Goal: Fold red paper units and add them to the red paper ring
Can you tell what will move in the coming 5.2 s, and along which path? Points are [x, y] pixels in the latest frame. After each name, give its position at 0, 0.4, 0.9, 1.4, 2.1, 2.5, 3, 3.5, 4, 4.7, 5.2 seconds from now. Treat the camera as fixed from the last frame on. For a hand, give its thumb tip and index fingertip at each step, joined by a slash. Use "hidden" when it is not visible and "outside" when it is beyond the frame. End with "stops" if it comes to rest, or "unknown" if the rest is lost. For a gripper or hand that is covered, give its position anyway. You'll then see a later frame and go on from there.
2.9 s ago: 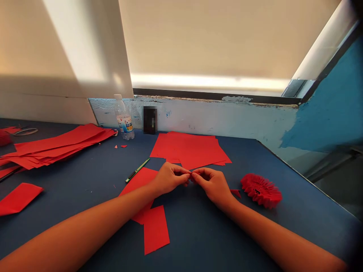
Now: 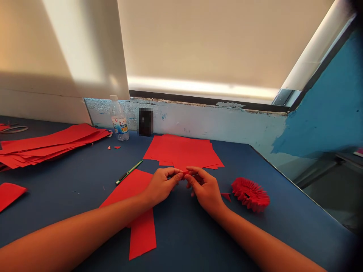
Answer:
right hand: [186, 176]/[185, 169] [188, 175]/[186, 174] [188, 175]/[186, 175] [188, 175]/[186, 176] [187, 176]/[186, 178] [189, 176]/[188, 175] [186, 178]/[184, 179] [183, 179]/[183, 188] [184, 181]/[183, 187] [187, 178]/[185, 182] [187, 177]/[184, 182]

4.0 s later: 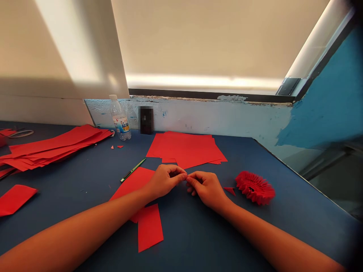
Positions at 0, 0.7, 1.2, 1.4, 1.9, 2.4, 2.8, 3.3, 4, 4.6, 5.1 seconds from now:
small folded red paper triangle: [187, 177] [188, 174] [186, 173] [188, 172] [187, 172] [190, 171] [193, 237] [215, 222] [236, 209] stops
small red paper rectangle: [150, 227] [150, 227] [150, 227] [150, 227] [150, 227] [150, 227] [150, 227] [151, 224] [157, 248] [156, 259] outside
left hand: [187, 175]/[187, 178] [188, 173]/[188, 177] [186, 171]/[186, 176] [188, 173]/[188, 175] [186, 173]/[186, 178] [189, 169]/[186, 179] [197, 260]/[201, 254] [158, 255]/[153, 219] [150, 261]/[155, 223] [147, 268]/[150, 259] [139, 263]/[149, 246]
right hand: [187, 177]/[186, 183] [191, 174]/[189, 178] [190, 172]/[188, 178] [191, 171]/[192, 179] [189, 172]/[191, 179] [193, 172]/[192, 176] [204, 255]/[195, 246] [232, 207]/[220, 197] [166, 257]/[161, 236] [167, 258]/[158, 230] outside/[156, 243]

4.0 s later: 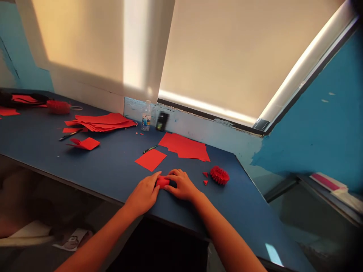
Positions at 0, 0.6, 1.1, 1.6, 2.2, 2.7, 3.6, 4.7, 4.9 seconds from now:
small red paper rectangle: [163, 182] [164, 181] [161, 183] [163, 182] [162, 185] [163, 184] [163, 184] [178, 160] [183, 155]
left hand: [159, 185]/[163, 174] [160, 183]/[160, 183] [158, 178]/[161, 178] [160, 183]/[162, 184] [159, 183]/[160, 186] [159, 182]/[160, 186] [159, 181]/[160, 188] [176, 157]/[172, 165] [182, 152]/[178, 159]
right hand: [165, 189]/[164, 181] [167, 186]/[166, 174] [163, 194]/[164, 177] [166, 183]/[168, 188] [168, 182]/[167, 189] [168, 183]/[165, 186] [168, 182]/[166, 186] [182, 160]/[182, 163] [186, 153]/[185, 157]

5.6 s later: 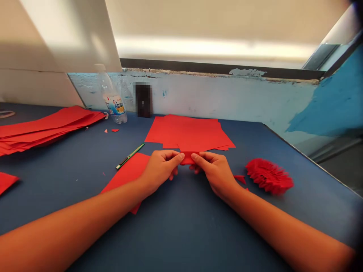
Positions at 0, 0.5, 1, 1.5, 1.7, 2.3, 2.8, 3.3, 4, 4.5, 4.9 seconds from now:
left hand: [185, 155]/[185, 165] [187, 160]/[184, 169] [187, 162]/[186, 171] [185, 160]/[184, 171] [184, 159]/[183, 169] [190, 161]/[188, 168] [188, 160]/[187, 164] [187, 158]/[187, 164] [190, 161]/[189, 166] [184, 155]/[183, 157] [181, 151]/[184, 155]
right hand: [193, 155]/[190, 162] [192, 157]/[188, 162] [188, 162]/[184, 164] [187, 165]/[184, 169] [186, 164]/[183, 169] [191, 161]/[190, 167] [189, 162]/[190, 167] [188, 160]/[190, 167] [191, 161]/[189, 162] [193, 158]/[192, 158] [193, 157]/[192, 153]

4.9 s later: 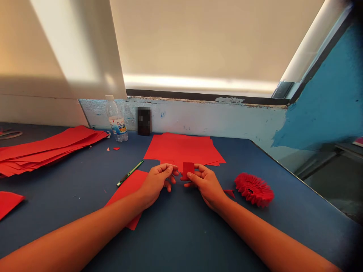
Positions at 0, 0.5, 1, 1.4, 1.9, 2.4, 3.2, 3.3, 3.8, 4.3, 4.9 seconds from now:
small red paper rectangle: [188, 171] [182, 174] [181, 174] [183, 175] [184, 175] [182, 176] [183, 177] [182, 177] [182, 174] stops
left hand: [176, 167]/[179, 170] [180, 171]/[181, 175] [180, 172]/[178, 171] [182, 173]/[180, 171] [187, 181]/[188, 174] [181, 176]/[183, 175] [179, 176]/[180, 175] [179, 176]/[181, 176] [184, 176]/[184, 180] [183, 175]/[184, 179] [181, 172]/[181, 178]
right hand: [187, 173]/[186, 168] [187, 186]/[181, 166] [181, 184]/[178, 176] [187, 175]/[190, 165] [183, 180]/[184, 178] [185, 175]/[189, 177] [183, 184]/[181, 176] [184, 181]/[184, 175] [186, 176]/[189, 169] [186, 175]/[189, 169] [190, 171]/[194, 166]

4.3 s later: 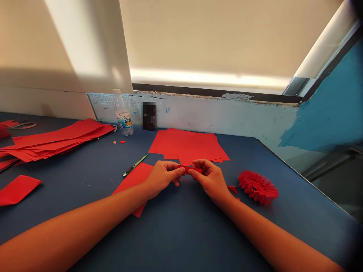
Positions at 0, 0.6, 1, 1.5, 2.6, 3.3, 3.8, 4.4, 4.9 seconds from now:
small red paper rectangle: [187, 168] [187, 168] [188, 168] [187, 169] [185, 170] [192, 172] [184, 162] [185, 173] [185, 173]
left hand: [187, 169]/[187, 173] [184, 166]/[184, 172] [184, 166]/[184, 171] [184, 166]/[183, 173] [187, 169]/[188, 178] [185, 169]/[185, 175] [178, 159]/[175, 165] [188, 171]/[186, 177] [187, 170]/[186, 177]
right hand: [190, 170]/[193, 164] [193, 165]/[197, 161] [194, 165]/[198, 160] [193, 165]/[197, 163] [189, 167]/[187, 173] [187, 172]/[191, 166] [190, 167]/[200, 163] [189, 172]/[192, 166] [187, 173]/[193, 165]

